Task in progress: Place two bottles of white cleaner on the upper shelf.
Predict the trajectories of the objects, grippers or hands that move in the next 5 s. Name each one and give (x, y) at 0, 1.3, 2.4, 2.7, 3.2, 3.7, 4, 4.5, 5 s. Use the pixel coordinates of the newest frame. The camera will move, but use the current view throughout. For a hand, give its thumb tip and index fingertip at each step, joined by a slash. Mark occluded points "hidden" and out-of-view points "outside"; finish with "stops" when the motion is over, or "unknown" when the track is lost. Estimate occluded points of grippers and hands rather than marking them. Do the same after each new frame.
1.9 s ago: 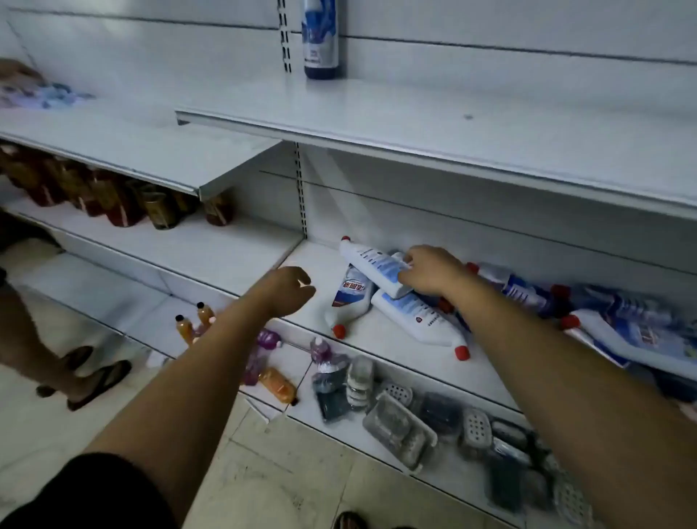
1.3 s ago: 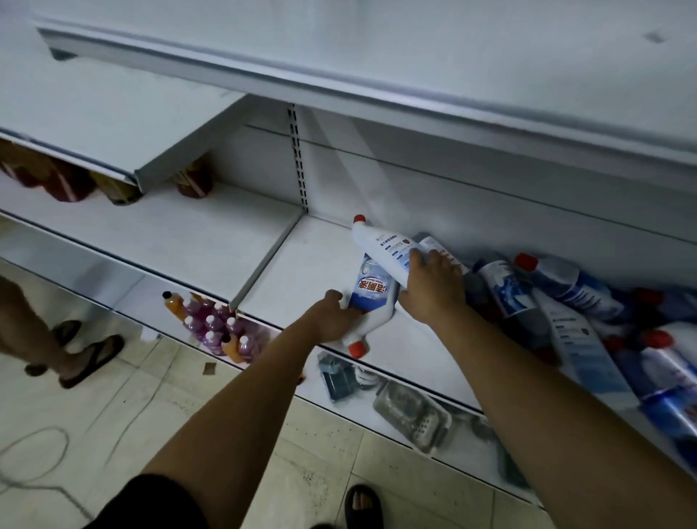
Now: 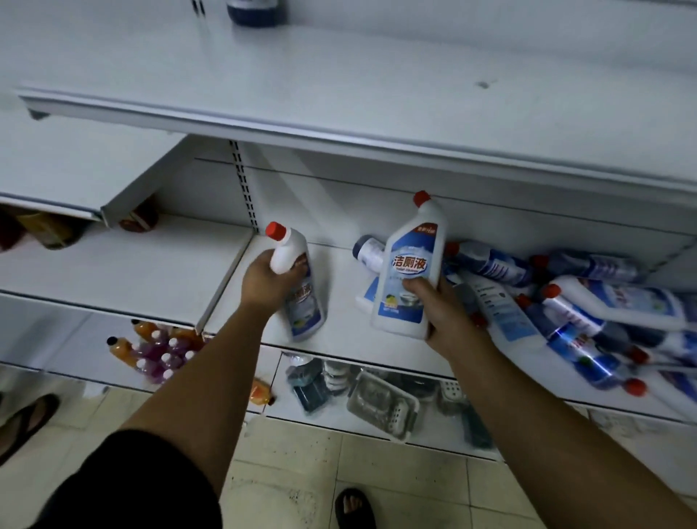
white angled-neck cleaner bottle: (298, 286) (339, 335) outside outside outside outside outside outside outside
white angled-neck cleaner bottle: (409, 272) (492, 392) hidden hidden outside outside outside outside outside
left hand: (307, 270)/(288, 259) (356, 332)/(351, 312) unknown
right hand: (399, 284)/(405, 266) (466, 374)/(477, 350) unknown

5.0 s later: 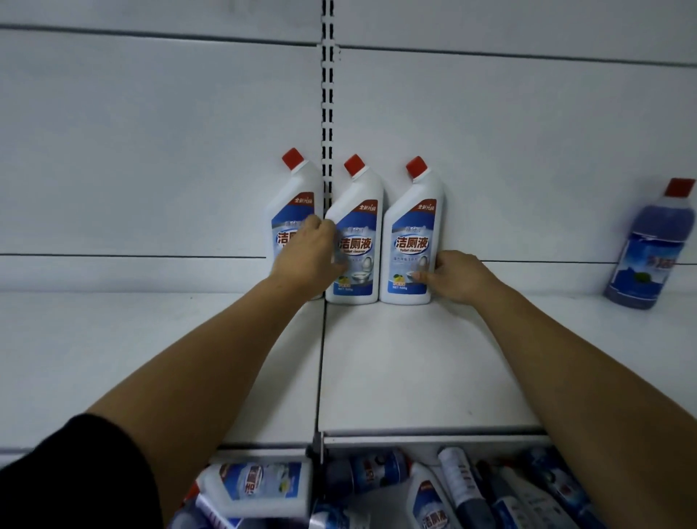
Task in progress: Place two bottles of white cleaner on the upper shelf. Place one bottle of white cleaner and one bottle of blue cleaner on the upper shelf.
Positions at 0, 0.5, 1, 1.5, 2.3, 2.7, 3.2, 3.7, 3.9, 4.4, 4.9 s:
blue cleaner bottle with white label: hidden hidden hidden (66, 479) (66, 479) (66, 479) (64, 483) (69, 487) (67, 491) outside outside
left hand: (350, 265)/(336, 233) (314, 319)/(286, 310) (266, 397)/(254, 376) outside outside outside outside outside outside outside outside
right hand: (411, 274)/(427, 269) (406, 343)/(416, 342) (332, 406)/(331, 372) outside outside outside (16, 524)/(45, 496) outside/(41, 506) outside/(34, 485) outside outside

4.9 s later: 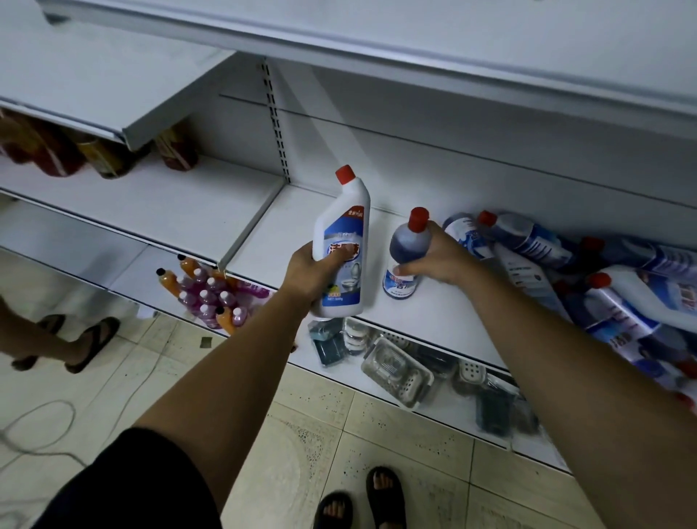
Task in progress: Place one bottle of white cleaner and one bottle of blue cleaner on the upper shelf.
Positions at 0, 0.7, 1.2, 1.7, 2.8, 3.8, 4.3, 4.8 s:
white angled-neck cleaner bottle: (341, 249) (365, 292) (454, 369) hidden hidden hidden hidden hidden
blue cleaner bottle with white label: (406, 256) (433, 304) (540, 304) outside hidden outside outside outside
left hand: (352, 246)/(343, 246) (377, 279)/(373, 287) (471, 330)/(469, 327) unknown
right hand: (393, 271)/(407, 234) (425, 280)/(417, 291) (572, 347)/(550, 327) unknown

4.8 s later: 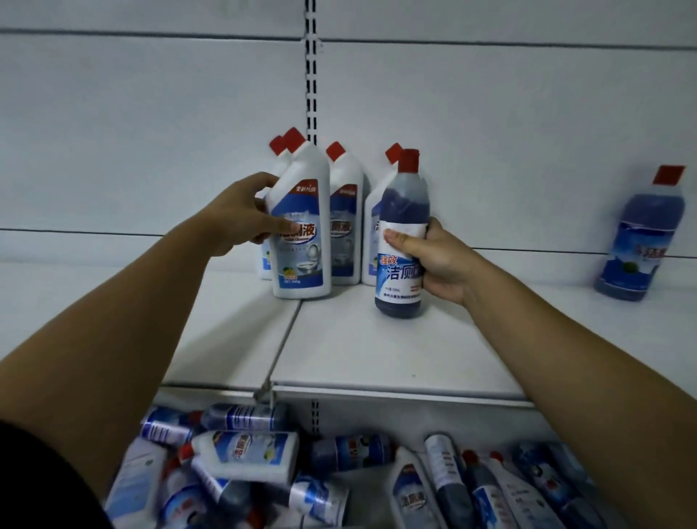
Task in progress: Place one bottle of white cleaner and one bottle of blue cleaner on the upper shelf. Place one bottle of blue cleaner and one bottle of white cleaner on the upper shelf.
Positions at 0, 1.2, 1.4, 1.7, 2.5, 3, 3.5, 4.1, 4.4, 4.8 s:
white angled-neck cleaner bottle: (300, 222) (284, 226) stops
blue cleaner bottle with white label: (402, 238) (357, 241) (318, 238) (187, 222) outside outside outside outside stops
left hand: (296, 228)/(290, 193) (218, 298)/(219, 291) (192, 307)/(197, 297) (108, 314)/(124, 307) outside outside outside outside outside outside
right hand: (379, 238)/(392, 223) (330, 261)/(357, 229) (287, 262)/(314, 230) (145, 254)/(180, 220) outside outside outside outside outside outside

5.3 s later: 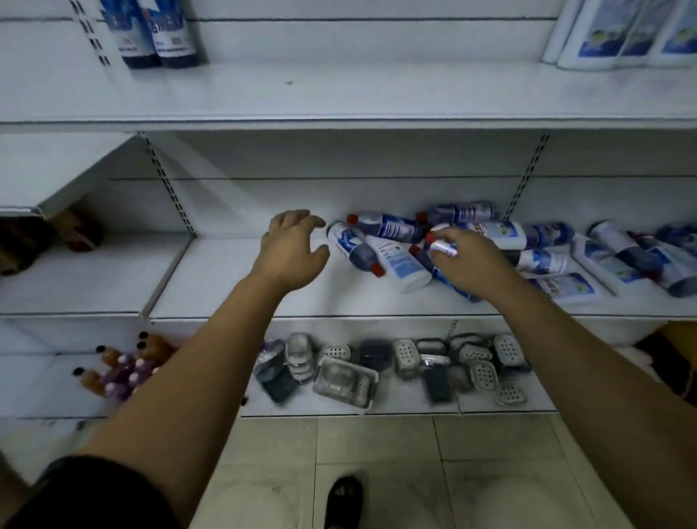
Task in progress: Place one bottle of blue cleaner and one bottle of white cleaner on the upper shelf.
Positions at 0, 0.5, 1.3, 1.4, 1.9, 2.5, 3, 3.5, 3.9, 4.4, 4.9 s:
blue cleaner bottle with white label: (354, 248) (354, 249) (335, 254) (336, 256) (358, 260) (378, 157) (356, 8) outside (213, 5) outside outside
white angled-neck cleaner bottle: (399, 262) (395, 263) (387, 279) (385, 281) (421, 261) (493, 153) outside outside outside outside outside
left hand: (324, 245)/(320, 218) (357, 267)/(368, 243) (345, 235)/(344, 237) (341, 229)/(345, 241) (365, 219)/(378, 243) (409, 90)/(410, 124) outside outside outside outside outside
right hand: (431, 251)/(432, 238) (404, 273)/(410, 261) (383, 270)/(391, 274) (383, 275)/(383, 279) (417, 271)/(416, 257) (503, 185)/(490, 160) outside outside outside (262, 26)/outside (270, 24)/outside

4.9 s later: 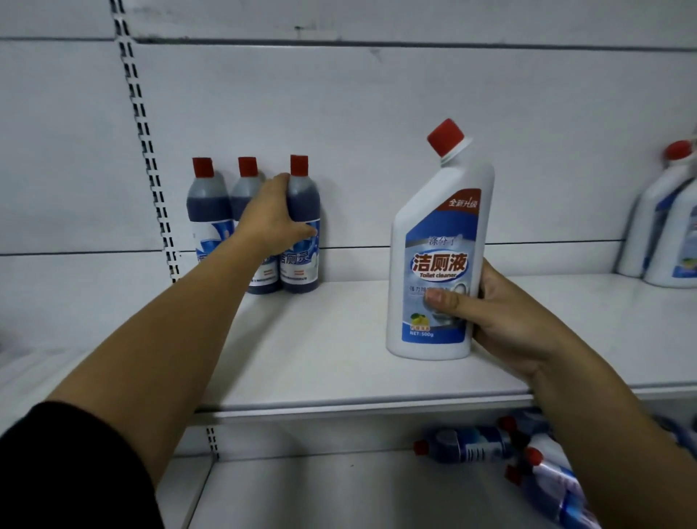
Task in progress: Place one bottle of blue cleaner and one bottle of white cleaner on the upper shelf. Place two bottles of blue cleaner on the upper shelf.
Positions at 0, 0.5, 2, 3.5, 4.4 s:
white angled-neck cleaner bottle: (439, 251) (436, 249) outside outside outside
left hand: (312, 229)/(293, 181) (328, 263)/(320, 260) outside outside (672, 517)/(634, 480)
right hand: (430, 296)/(420, 257) (430, 299)/(419, 263) outside outside outside

